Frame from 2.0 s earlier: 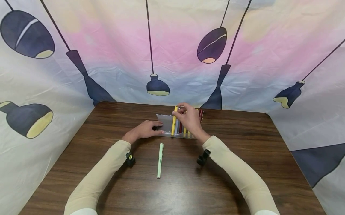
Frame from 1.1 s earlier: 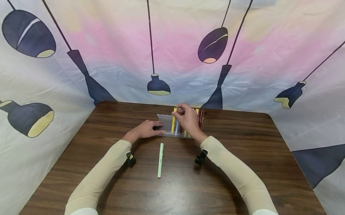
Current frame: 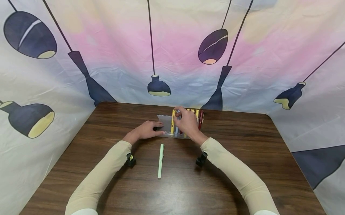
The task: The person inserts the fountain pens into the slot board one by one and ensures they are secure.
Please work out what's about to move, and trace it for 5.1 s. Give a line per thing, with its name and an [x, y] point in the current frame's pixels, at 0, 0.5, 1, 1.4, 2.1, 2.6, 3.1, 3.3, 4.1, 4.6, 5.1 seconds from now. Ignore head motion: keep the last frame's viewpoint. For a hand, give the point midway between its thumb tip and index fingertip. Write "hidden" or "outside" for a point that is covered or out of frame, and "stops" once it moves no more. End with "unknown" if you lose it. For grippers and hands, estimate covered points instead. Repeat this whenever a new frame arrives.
right hand: [169, 112] [171, 111] [171, 112] [172, 118] [168, 134] [161, 143] [157, 147] [156, 147] [154, 148] [155, 148] [157, 147]

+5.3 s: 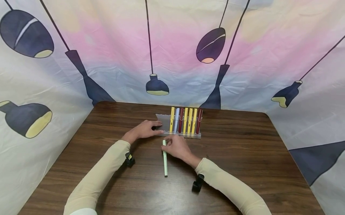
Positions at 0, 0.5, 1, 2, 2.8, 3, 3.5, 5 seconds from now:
pale green fountain pen: [165, 158] [171, 151] [172, 142] [173, 128] [170, 121] [169, 120] [168, 120] hidden
right hand: [158, 144] [164, 137] [166, 127] [165, 115] [165, 109] stops

